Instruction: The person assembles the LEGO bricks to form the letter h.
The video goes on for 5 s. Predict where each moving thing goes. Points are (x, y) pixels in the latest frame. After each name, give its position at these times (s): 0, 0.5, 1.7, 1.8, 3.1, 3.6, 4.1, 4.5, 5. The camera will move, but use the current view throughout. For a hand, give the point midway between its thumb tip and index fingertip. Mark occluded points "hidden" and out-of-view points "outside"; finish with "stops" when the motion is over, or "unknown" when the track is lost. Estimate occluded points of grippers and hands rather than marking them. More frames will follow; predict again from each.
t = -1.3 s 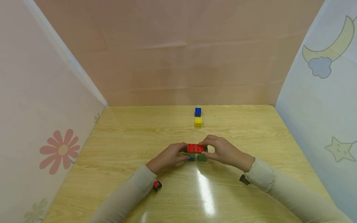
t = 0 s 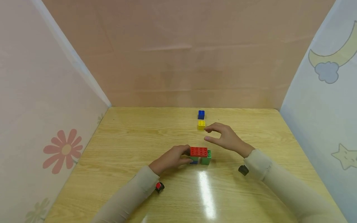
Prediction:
yellow LEGO brick: (201, 125) (201, 125) (201, 125) (202, 125) (203, 129) (203, 131) (201, 135) (199, 140) (197, 145)
right hand: (208, 136) (207, 128) (207, 124) (207, 124) (209, 129) (208, 133) (207, 136) (206, 142) (204, 147)

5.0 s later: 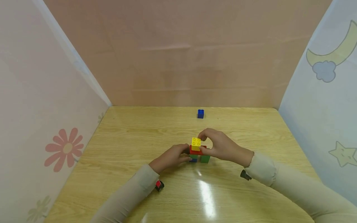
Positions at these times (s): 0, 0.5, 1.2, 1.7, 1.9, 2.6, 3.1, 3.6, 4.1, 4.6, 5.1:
right hand: (202, 145) (201, 146) (200, 147) (200, 148) (200, 148) (200, 149) (199, 149) (200, 149) (199, 148) (206, 124) (206, 116)

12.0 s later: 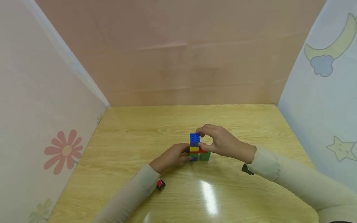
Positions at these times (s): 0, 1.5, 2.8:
flat red LEGO plate: (201, 151) (201, 151) (193, 132)
yellow LEGO brick: (194, 149) (194, 149) (190, 125)
blue LEGO brick: (195, 139) (195, 139) (189, 117)
green and blue LEGO stack: (194, 157) (194, 157) (191, 144)
green LEGO stack: (205, 157) (205, 157) (201, 144)
left hand: (197, 155) (197, 153) (190, 134)
right hand: (200, 141) (213, 148) (206, 137)

